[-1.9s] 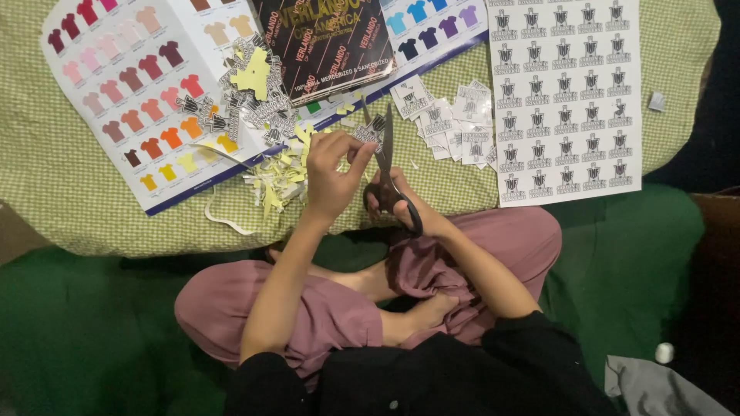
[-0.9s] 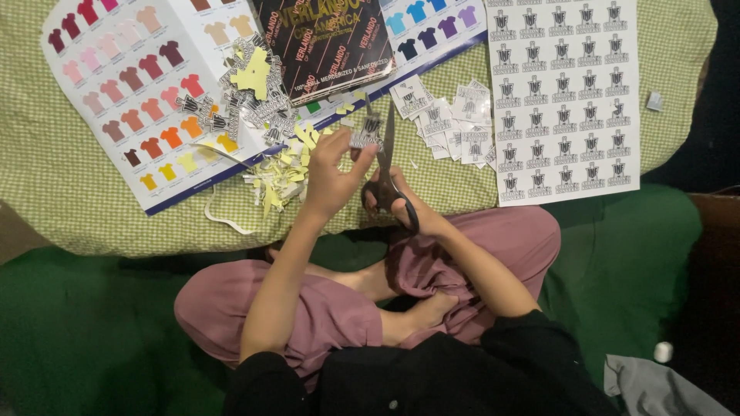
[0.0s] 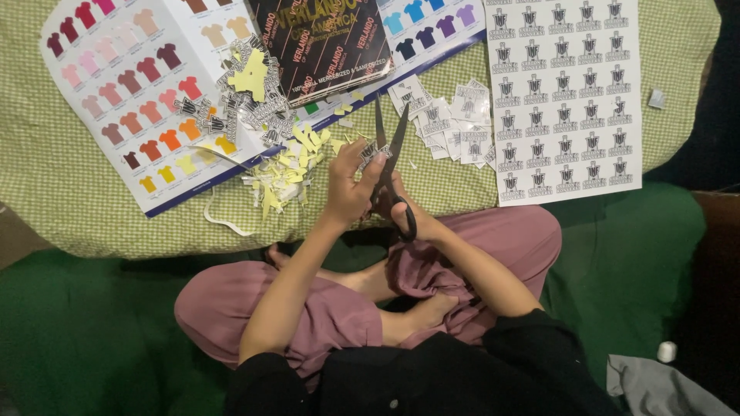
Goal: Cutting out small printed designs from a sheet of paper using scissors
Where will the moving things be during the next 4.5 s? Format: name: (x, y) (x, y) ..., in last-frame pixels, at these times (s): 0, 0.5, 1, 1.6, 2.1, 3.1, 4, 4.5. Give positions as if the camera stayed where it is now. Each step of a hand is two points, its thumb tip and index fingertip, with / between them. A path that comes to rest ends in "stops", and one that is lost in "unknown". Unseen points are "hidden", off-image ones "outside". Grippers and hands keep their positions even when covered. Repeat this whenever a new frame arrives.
trimmed printed logo cutout: (373, 153) (372, 153) (367, 154) (369, 154) (374, 154) (362, 140) stops
left hand: (384, 154)/(380, 166) (380, 153)/(377, 175) (374, 160)/(375, 180) (377, 156)/(381, 169) (383, 158)/(385, 155) (368, 144)/(363, 163) (374, 146)/(355, 166) (372, 146)/(356, 164)
right hand: (409, 206)/(372, 166) (406, 205)/(371, 170) (401, 209)/(367, 172) (406, 207)/(370, 173) (407, 206)/(372, 168) (405, 209)/(368, 191) stops

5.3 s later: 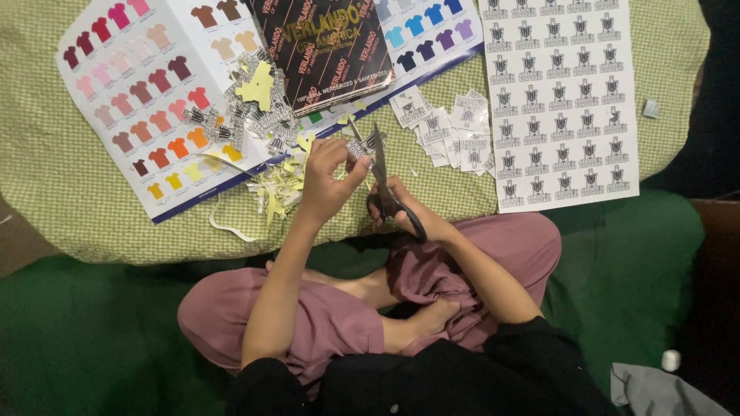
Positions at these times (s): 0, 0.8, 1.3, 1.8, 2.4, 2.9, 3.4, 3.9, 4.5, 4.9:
black-handled scissors: (383, 188) (383, 188) (382, 188) (383, 185) (381, 188) (411, 166) (419, 138) (409, 137) (406, 145) (441, 120)
trimmed printed logo cutout: (363, 146) (364, 146) (364, 145) (366, 146) (366, 157) (374, 162) (388, 159) (392, 148) (393, 153) (287, 111)
left hand: (371, 154)/(353, 174) (371, 151)/(355, 171) (371, 151)/(355, 171) (375, 153)/(362, 169) (377, 165)/(369, 154) (386, 160)/(384, 169) (396, 159)/(389, 160) (397, 154)/(386, 157) (393, 157)/(382, 153) (291, 110)/(292, 124)
right hand: (405, 214)/(370, 195) (407, 217)/(367, 198) (406, 215)/(371, 195) (397, 222)/(363, 196) (393, 214)/(366, 195) (392, 193)/(400, 160) (392, 162)/(405, 136) (390, 162)/(398, 132) (393, 165)/(403, 139) (415, 138)/(431, 114)

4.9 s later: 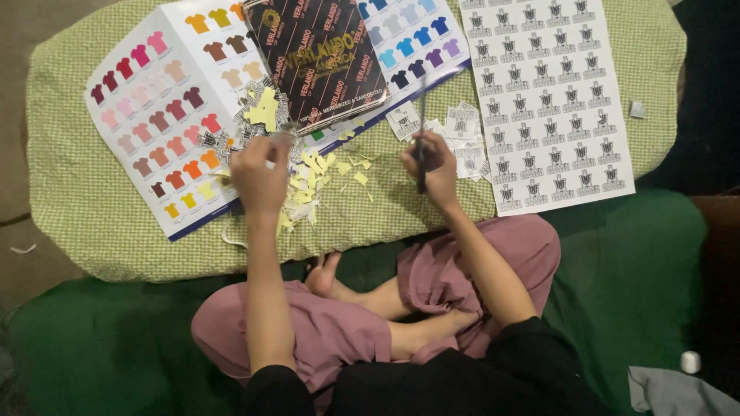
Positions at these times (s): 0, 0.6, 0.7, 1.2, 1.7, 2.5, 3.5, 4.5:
black-handled scissors: (421, 139) (441, 126) (430, 124) (370, 142) (392, 148) (383, 180) (398, 152) (409, 140)
left hand: (284, 137)/(286, 150) (326, 146)/(311, 127) (374, 172)/(375, 146) (352, 164)/(348, 146) (364, 165)/(360, 159) (352, 156)/(341, 146) (352, 154)/(357, 152) (365, 159)/(359, 163)
right hand: (398, 156)/(411, 134) (411, 131)/(440, 112) (410, 132)/(429, 112) (376, 160)/(378, 135) (377, 162)/(388, 147) (365, 179)/(372, 156) (375, 160)/(388, 144) (380, 155)/(394, 137)

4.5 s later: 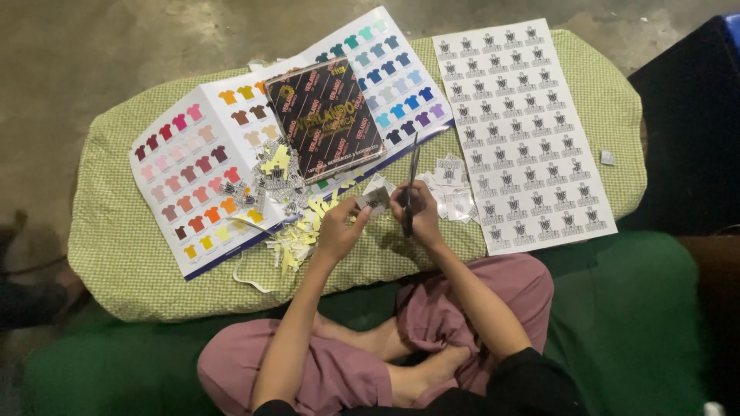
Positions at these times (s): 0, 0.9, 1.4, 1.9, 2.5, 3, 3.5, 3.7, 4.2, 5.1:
black-handled scissors: (410, 191) (417, 187) (414, 185) (376, 220) (387, 214) (379, 222) stops
square printed logo label: (375, 201) (382, 202) (372, 197) (346, 191) (366, 200) (350, 197) (352, 199) (351, 200) (356, 203) (358, 206)
left hand: (371, 207)/(367, 211) (369, 206)/(368, 212) (360, 197)/(362, 211) (337, 192)/(341, 205) (379, 208)/(375, 210) (360, 204)/(361, 208) (362, 203)/(364, 212) (360, 206)/(361, 203) (366, 209)/(366, 205) (366, 210)/(365, 216)
right hand: (385, 205)/(397, 189) (392, 201)/(406, 183) (390, 206)/(401, 186) (374, 248)/(364, 224) (378, 241)/(371, 217) (377, 248)/(370, 231) (376, 249)/(367, 236) (376, 250)/(366, 238) (379, 250)/(368, 239) (384, 248)/(360, 236)

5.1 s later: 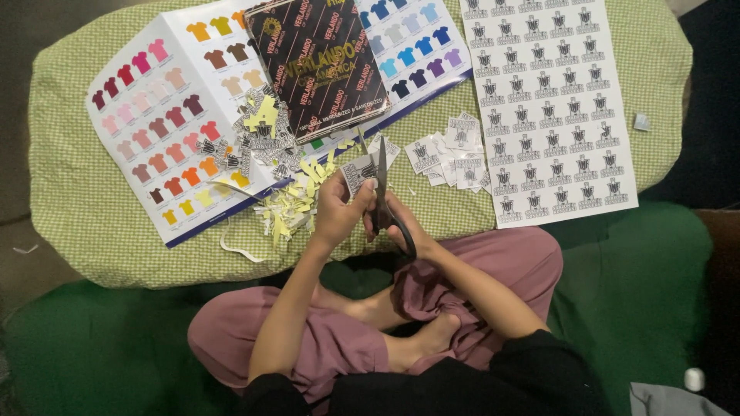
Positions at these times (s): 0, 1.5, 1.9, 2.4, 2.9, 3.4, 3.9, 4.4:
square printed logo label: (360, 173) (362, 175) (364, 175) (363, 176) (376, 187) (369, 190) (381, 193) (380, 195)
left hand: (368, 179)/(367, 184) (370, 181)/(369, 185) (373, 182)/(371, 187) (369, 181)/(369, 186) (372, 179)/(367, 193) (370, 180)/(365, 194) (371, 183)/(370, 197) (378, 184)/(374, 199)
right hand: (391, 231)/(362, 210) (390, 234)/(363, 213) (395, 229)/(365, 207) (392, 231)/(365, 207) (402, 227)/(370, 181) (404, 232)/(370, 189) (409, 232)/(371, 196) (411, 234)/(365, 226)

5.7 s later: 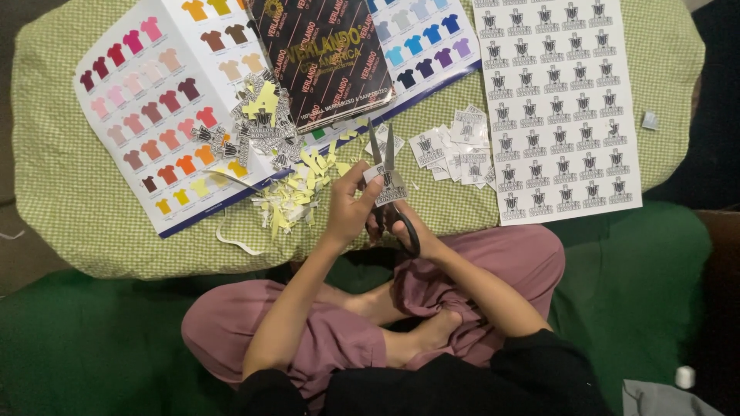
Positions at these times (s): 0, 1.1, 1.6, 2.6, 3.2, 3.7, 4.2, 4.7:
square printed logo label: (385, 185) (382, 189) (374, 186) (364, 174) stops
left hand: (377, 176)/(378, 187) (373, 176)/(375, 190) (370, 171)/(369, 185) (370, 173)/(374, 169) (378, 175)/(375, 193) stops
right hand: (403, 232)/(373, 188) (407, 231)/(370, 186) (401, 233)/(371, 189) (415, 234)/(374, 206) stops

